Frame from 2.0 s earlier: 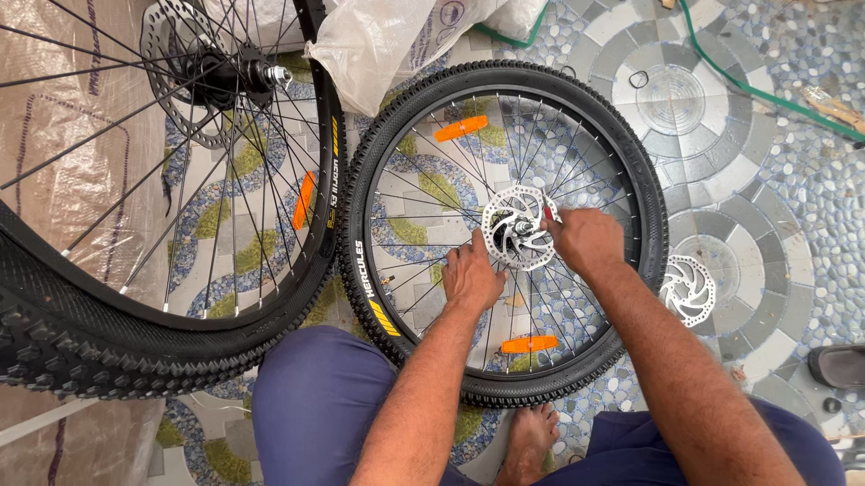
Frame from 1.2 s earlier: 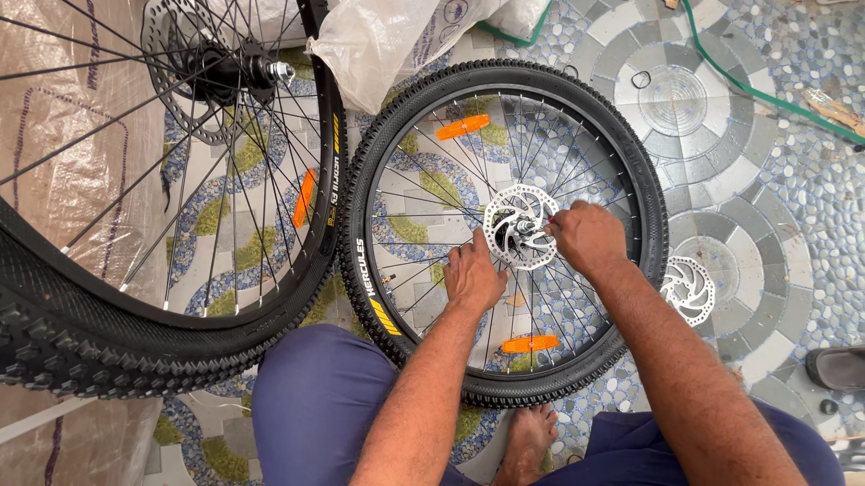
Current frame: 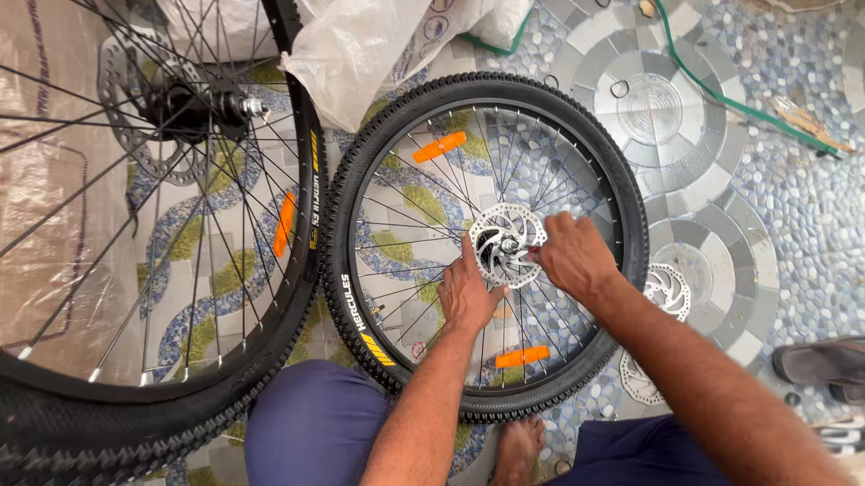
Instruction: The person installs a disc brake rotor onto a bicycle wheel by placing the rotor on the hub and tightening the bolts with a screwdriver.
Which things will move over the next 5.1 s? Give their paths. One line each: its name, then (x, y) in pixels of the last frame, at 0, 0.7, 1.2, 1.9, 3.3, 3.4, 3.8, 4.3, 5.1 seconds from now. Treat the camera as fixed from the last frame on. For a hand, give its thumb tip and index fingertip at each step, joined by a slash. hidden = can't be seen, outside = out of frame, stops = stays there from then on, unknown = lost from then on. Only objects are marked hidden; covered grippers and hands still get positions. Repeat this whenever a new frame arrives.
small red-handled screwdriver tool: (535, 250) (530, 254) (535, 253) (536, 236) (516, 247) (513, 246) (499, 245) (513, 240) (514, 245)
right hand: (529, 264)/(560, 253) (528, 253)/(544, 244) (531, 255)/(542, 247) (528, 239)/(566, 212) (532, 259)/(521, 250) (530, 258)/(518, 249) (509, 252)/(511, 244) (495, 251)/(519, 219) (515, 236)/(531, 243)

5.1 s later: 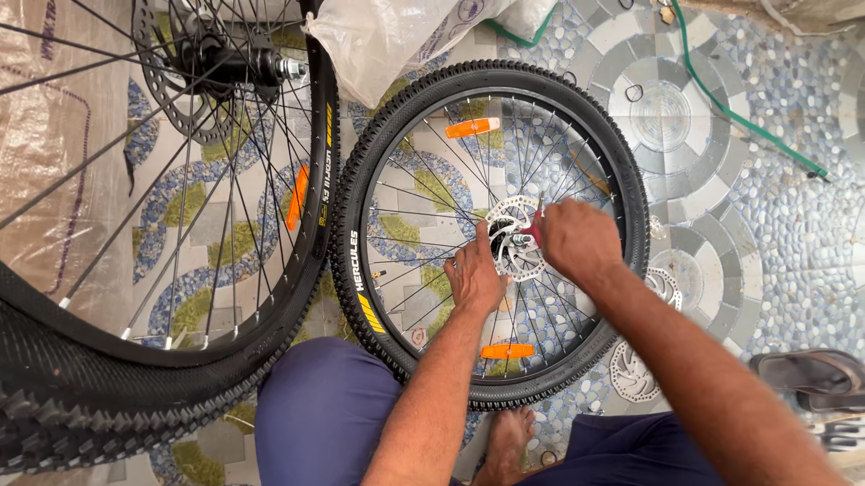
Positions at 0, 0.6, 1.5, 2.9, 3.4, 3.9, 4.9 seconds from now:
right hand: (536, 221)/(550, 230) (546, 234)/(554, 228) (533, 241)/(552, 227) (523, 245)/(550, 227) (524, 249)/(548, 236) (529, 242)/(552, 233) (517, 253)/(537, 236)

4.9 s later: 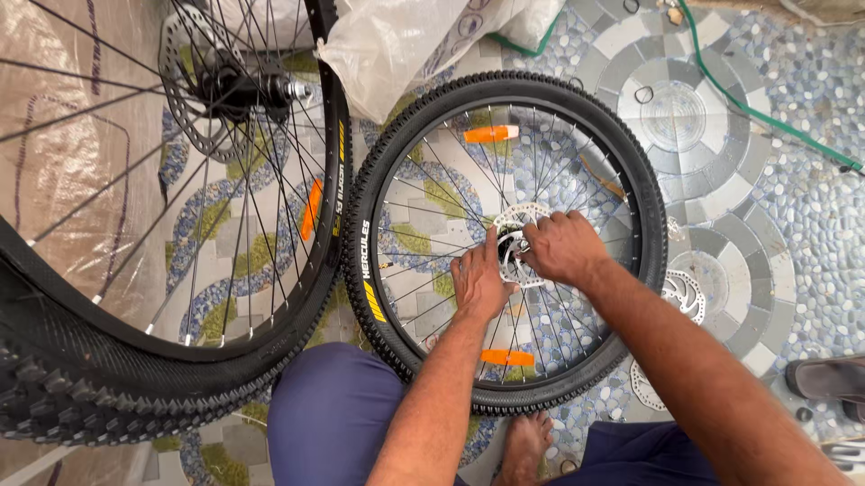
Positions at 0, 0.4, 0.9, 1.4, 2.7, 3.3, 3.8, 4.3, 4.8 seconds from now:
small red-handled screwdriver tool: (523, 236) (518, 234) (547, 225) (534, 231) (556, 224) (544, 237) (541, 236) stops
right hand: (519, 257)/(540, 241) (520, 232)/(535, 235) (547, 231)/(551, 227) (553, 240)/(540, 232) (539, 227)/(573, 244) (549, 226)/(557, 226) (556, 223)/(564, 228) (537, 238)/(550, 225) (551, 234)/(545, 213)

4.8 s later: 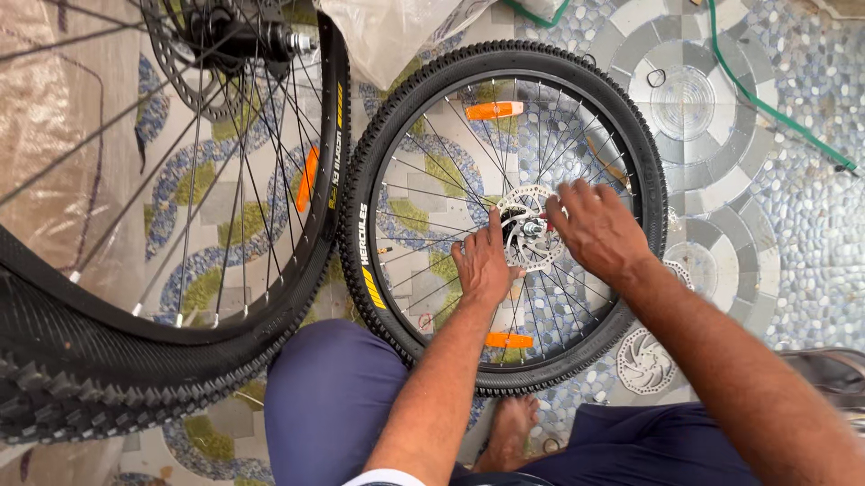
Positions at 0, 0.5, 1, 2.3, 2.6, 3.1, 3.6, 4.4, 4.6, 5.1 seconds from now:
small red-handled screwdriver tool: (547, 217) (555, 221) (550, 215) (548, 203) (543, 214) (559, 228) (559, 220) (558, 229) (564, 230) (567, 230)
right hand: (563, 221)/(558, 199) (562, 226)/(566, 212) (568, 224)/(542, 203) (522, 202)/(542, 194) (540, 220)/(548, 222) (567, 236)/(560, 228) (541, 221)/(555, 226) (560, 227)/(579, 232) (576, 209)/(593, 238) (576, 216)/(595, 244)

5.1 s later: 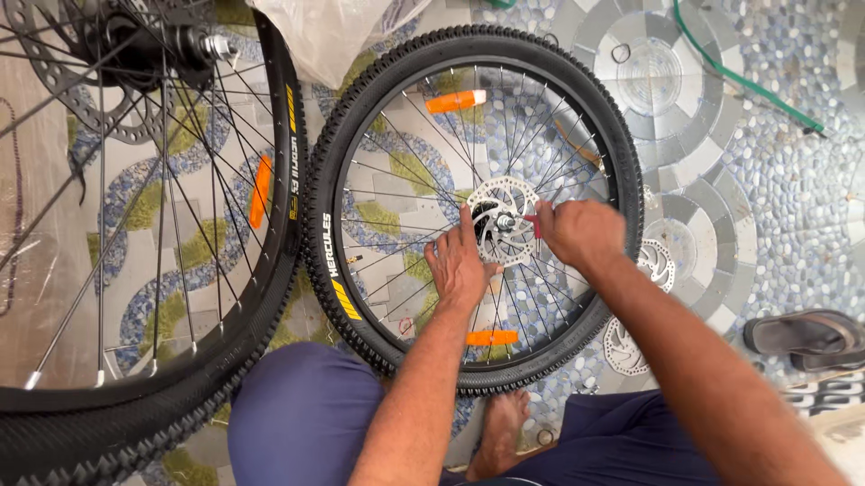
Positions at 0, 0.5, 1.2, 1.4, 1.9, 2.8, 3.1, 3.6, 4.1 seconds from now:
small red-handled screwdriver tool: (537, 221) (532, 220) (532, 219) (534, 220) (539, 214) (529, 217) (521, 218) (528, 199) (524, 239)
right hand: (544, 207)/(566, 233) (540, 200)/(559, 224) (537, 219)/(555, 220) (534, 197)/(541, 232) (534, 201)/(554, 225) (526, 216)/(548, 223) (505, 220)/(528, 214) (509, 191)/(519, 209) (525, 245)/(522, 236)

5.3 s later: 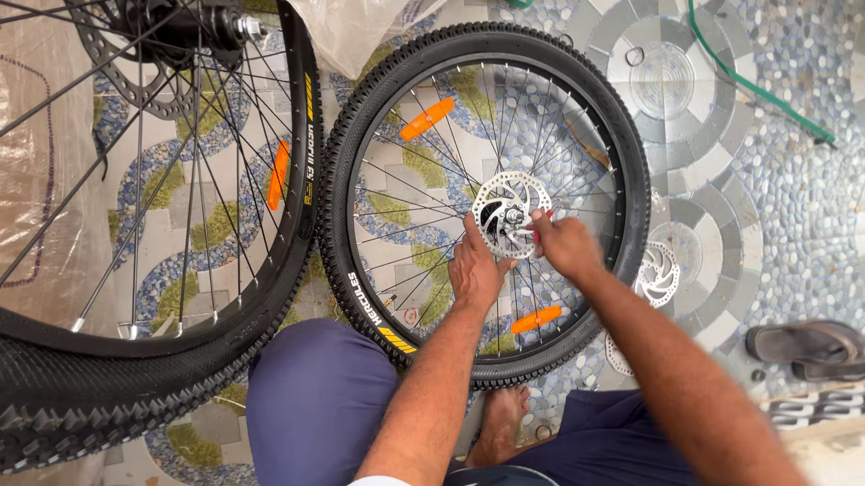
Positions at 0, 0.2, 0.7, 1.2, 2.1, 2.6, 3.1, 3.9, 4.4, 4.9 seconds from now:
right hand: (535, 216)/(538, 247) (551, 231)/(571, 235) (545, 230)/(555, 228) (557, 234)/(558, 226) (552, 233)/(553, 229) (545, 241)/(556, 236) (532, 239)/(563, 244) (562, 224)/(556, 213) (529, 226)/(550, 239) (534, 215)/(547, 228)

